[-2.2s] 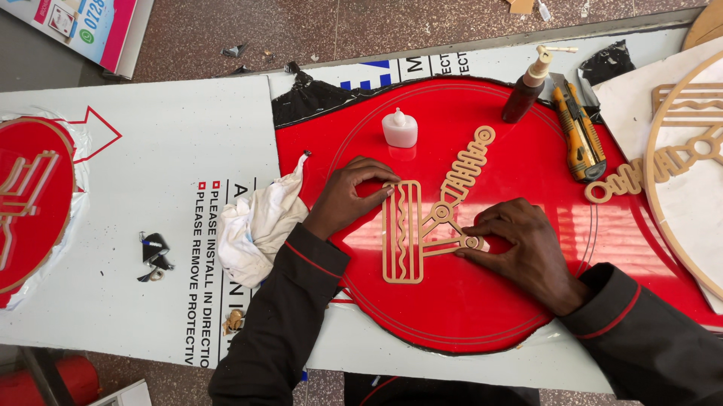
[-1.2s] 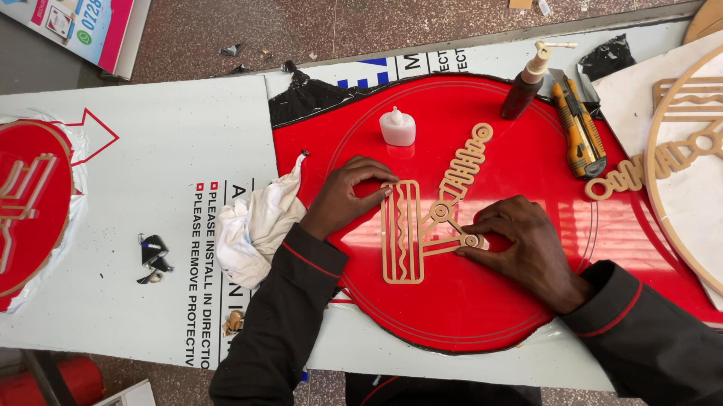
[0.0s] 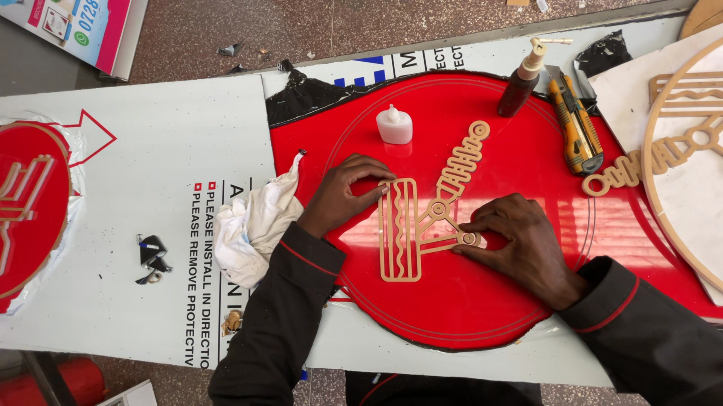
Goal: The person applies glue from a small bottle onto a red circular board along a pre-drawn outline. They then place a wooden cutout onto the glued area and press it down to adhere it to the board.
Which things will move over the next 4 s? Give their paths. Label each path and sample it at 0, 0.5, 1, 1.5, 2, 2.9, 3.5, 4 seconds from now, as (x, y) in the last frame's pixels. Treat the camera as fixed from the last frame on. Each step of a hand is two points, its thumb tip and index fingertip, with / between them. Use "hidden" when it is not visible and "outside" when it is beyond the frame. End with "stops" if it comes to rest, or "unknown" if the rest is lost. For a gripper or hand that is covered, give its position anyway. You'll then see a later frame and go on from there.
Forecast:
right hand: (458, 247)/(465, 230) (458, 248)/(464, 231) (458, 249)/(465, 231) (457, 249)/(464, 232) (457, 248)/(464, 231) (457, 249)/(464, 232) (456, 250)/(464, 232) (504, 192)/(507, 197)

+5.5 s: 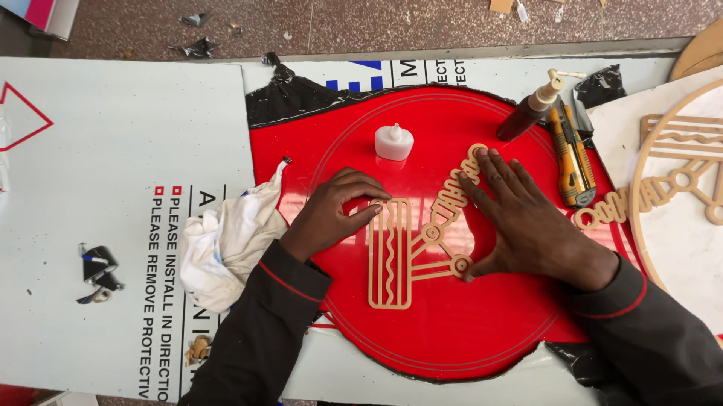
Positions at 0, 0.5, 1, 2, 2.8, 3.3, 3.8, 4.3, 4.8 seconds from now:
right hand: (463, 292)/(459, 177) (463, 280)/(458, 174) (463, 279)/(458, 175) (481, 275)/(487, 168) (507, 171)/(487, 127) (488, 157)/(479, 141) stops

